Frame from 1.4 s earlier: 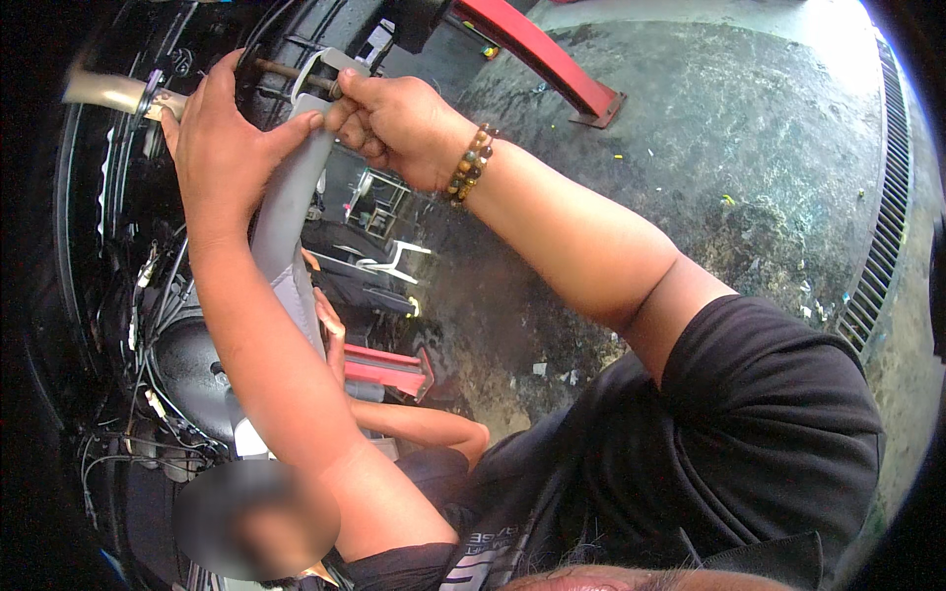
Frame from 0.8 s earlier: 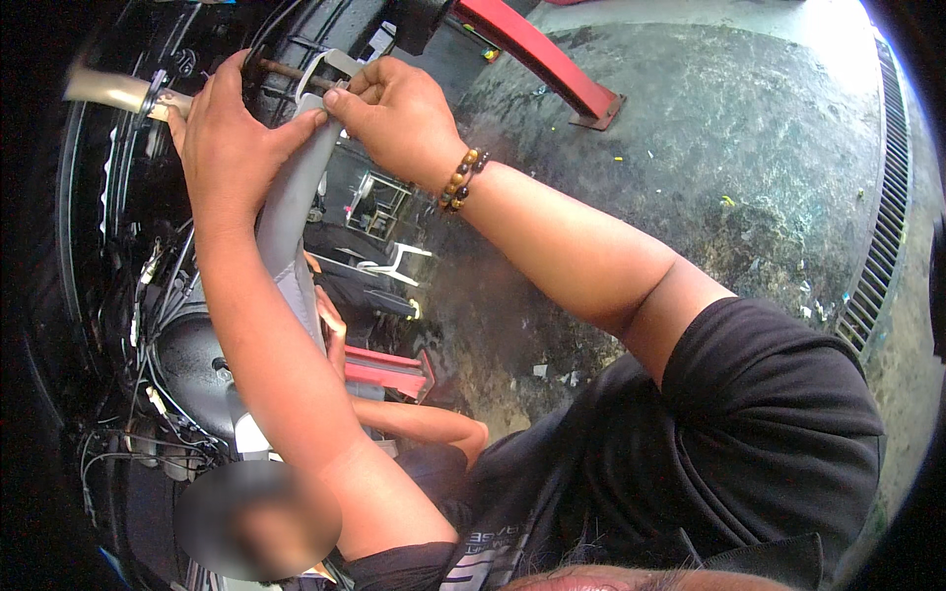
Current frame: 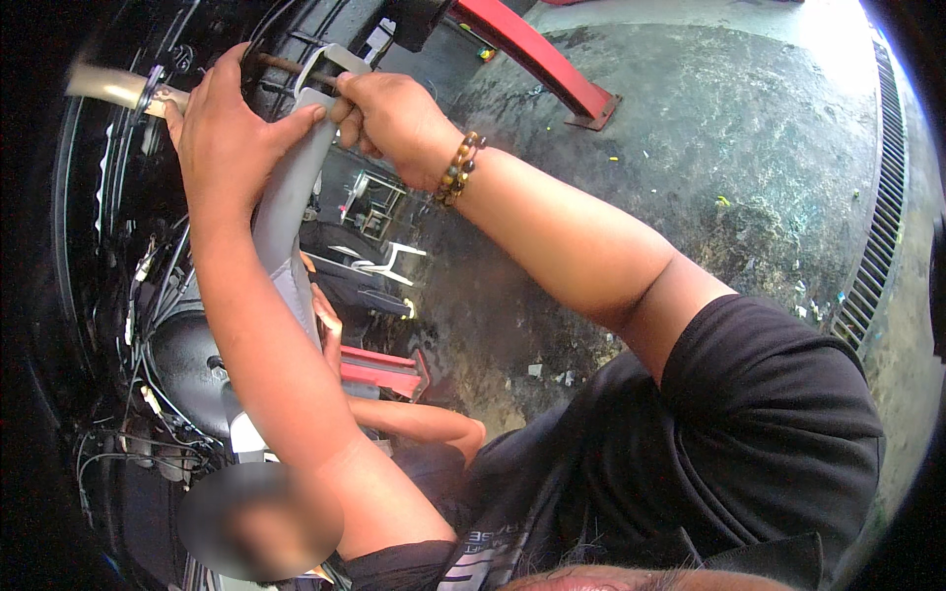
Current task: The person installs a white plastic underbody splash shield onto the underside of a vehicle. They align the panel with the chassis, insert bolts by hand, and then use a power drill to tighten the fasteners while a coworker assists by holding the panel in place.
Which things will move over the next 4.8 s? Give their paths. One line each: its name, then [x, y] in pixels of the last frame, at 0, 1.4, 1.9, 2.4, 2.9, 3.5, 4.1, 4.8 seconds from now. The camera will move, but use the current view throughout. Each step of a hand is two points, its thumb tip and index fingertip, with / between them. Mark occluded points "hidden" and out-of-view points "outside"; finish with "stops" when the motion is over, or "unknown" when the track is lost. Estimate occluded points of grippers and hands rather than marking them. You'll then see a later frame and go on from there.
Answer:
right hand: [342, 78]/[335, 119] [355, 65]/[333, 110] [353, 71]/[329, 124] [334, 92]/[356, 84] [342, 85]/[356, 95] [336, 83]/[330, 116] [336, 78]/[354, 84] [337, 106]/[356, 99]

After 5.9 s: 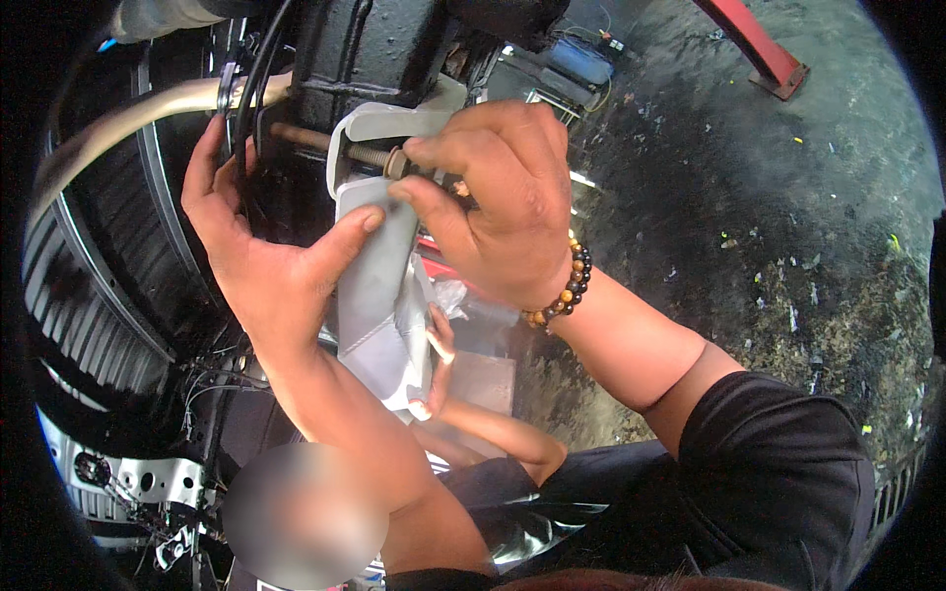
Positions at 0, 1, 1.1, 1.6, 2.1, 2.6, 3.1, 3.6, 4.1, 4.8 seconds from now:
left hand: [382, 204]/[224, 123] [369, 207]/[260, 134] [365, 208]/[258, 138] [365, 203]/[263, 134] [365, 200]/[269, 134] [364, 198]/[274, 135] [361, 194]/[269, 130] [353, 196]/[275, 134] [359, 199]/[273, 129] [350, 194]/[261, 123]
right hand: [409, 182]/[427, 156] [383, 200]/[432, 172] [382, 210]/[430, 174] [405, 183]/[444, 175] [401, 155]/[437, 168] [398, 187]/[421, 159] [398, 184]/[429, 160] [399, 196]/[430, 164] [393, 202]/[423, 167] [403, 187]/[421, 159]

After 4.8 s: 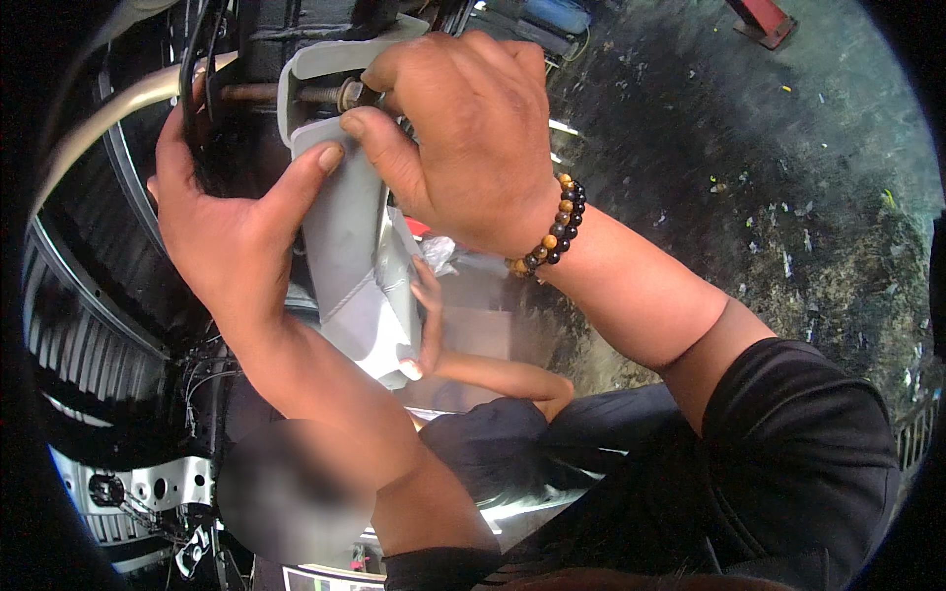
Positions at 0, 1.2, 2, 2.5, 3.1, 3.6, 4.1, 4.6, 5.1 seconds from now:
metal nut with washer: [353, 96] [364, 92] [370, 88] [366, 87] [373, 81] [372, 88] stops
white underbody shield panel: [362, 281] [355, 302] [353, 296] [354, 299] [356, 297] [356, 299] [354, 298] [356, 296] [327, 287]
left hand: [311, 145]/[215, 89] [333, 133]/[218, 78] [331, 125]/[217, 76] [332, 124]/[216, 74] [331, 119]/[213, 72] [334, 121]/[214, 73] [332, 122]/[211, 72] [331, 123]/[211, 76] [329, 129]/[188, 87]
right hand: [367, 129]/[382, 94] [380, 115]/[406, 82] [372, 113]/[410, 83] [382, 105]/[400, 81] [385, 108]/[409, 82] [385, 102]/[395, 77] [385, 101]/[392, 79] [387, 121]/[391, 72] [297, 93]/[110, 128]

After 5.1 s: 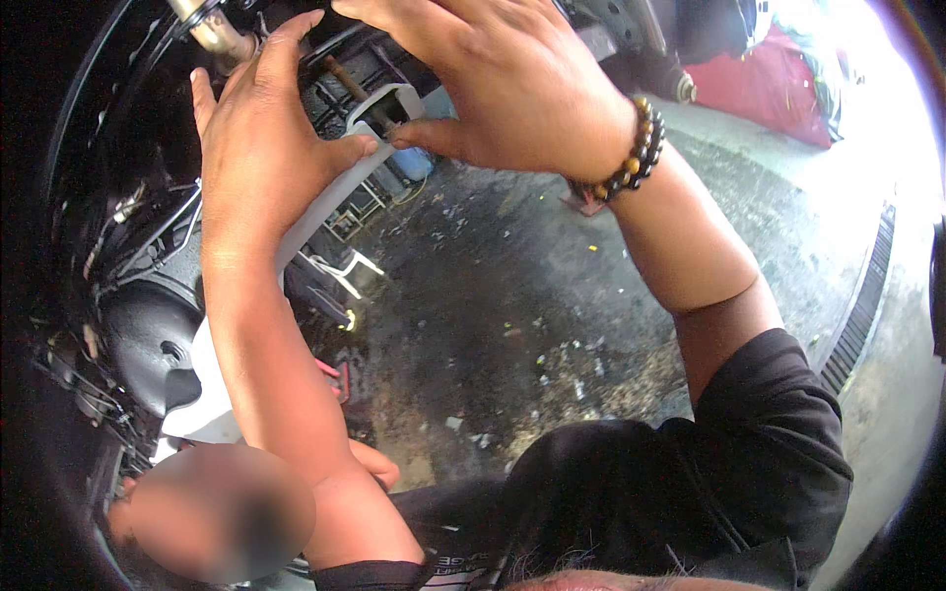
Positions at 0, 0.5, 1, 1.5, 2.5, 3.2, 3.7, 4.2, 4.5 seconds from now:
white underbody shield panel: [293, 244] [209, 369] [243, 341] [248, 329] [267, 289] [271, 290] [281, 281] [286, 277] [289, 279]
left hand: [339, 137]/[316, 18] [354, 124]/[294, 19] [363, 96]/[318, 21] [402, 163]/[371, 178] [393, 127]/[384, 143] [396, 126]/[401, 143] [370, 137]/[390, 122] [394, 123]/[385, 142] [391, 126]/[384, 144]
right hand: [417, 101]/outside [389, 91]/[303, 15] [408, 65]/[333, 18] [379, 80]/[309, 37] [364, 87]/[308, 39] stops

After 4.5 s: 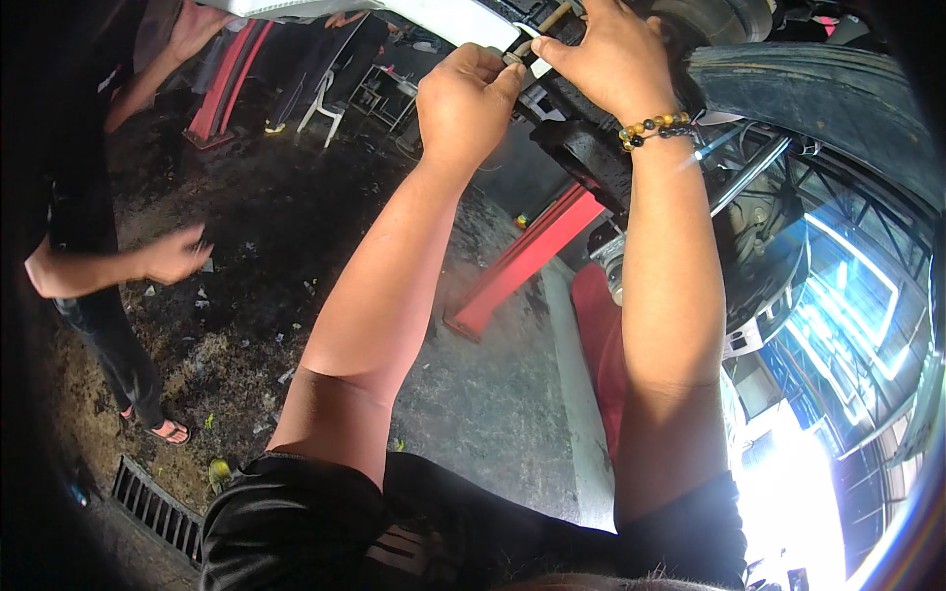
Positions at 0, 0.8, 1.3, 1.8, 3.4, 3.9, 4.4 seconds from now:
white underbody shield panel: [384, 6] outside outside outside hidden hidden [442, 17]
left hand: [519, 72]/[500, 72] [521, 76]/[496, 72] [521, 77]/[490, 75] [510, 71]/[502, 45] [540, 71]/[567, 4] [265, 478]/[256, 469] [205, 466]/[194, 465]
right hand: [554, 41]/[589, 5] outside [546, 63]/outside [553, 65]/outside [588, 75]/[605, 12] unknown

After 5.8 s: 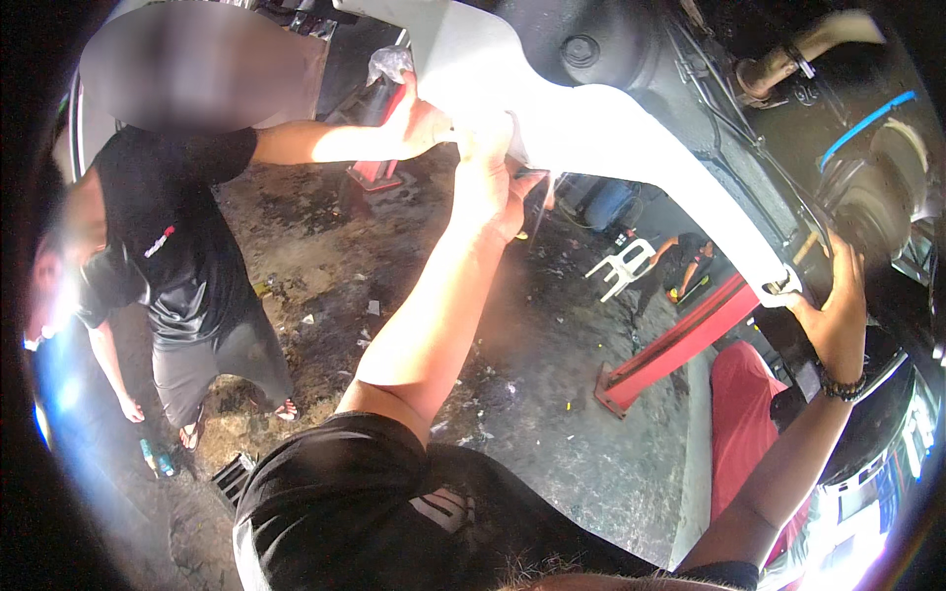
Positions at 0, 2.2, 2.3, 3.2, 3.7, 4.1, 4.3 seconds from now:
white underbody shield panel: [569, 126] [614, 143] [603, 145] [604, 141] [605, 140] [614, 139] [618, 139]
left hand: [504, 114]/[486, 102] [506, 114]/[481, 106] [503, 112]/[487, 106] [486, 110]/[473, 115] [481, 110]/[473, 120] [489, 110]/[476, 118] [491, 106]/[475, 115]
right hand: [798, 296]/[829, 229] [799, 290]/[824, 219] [802, 291]/[825, 221] [789, 285]/[816, 216] [783, 297]/[823, 226] stops

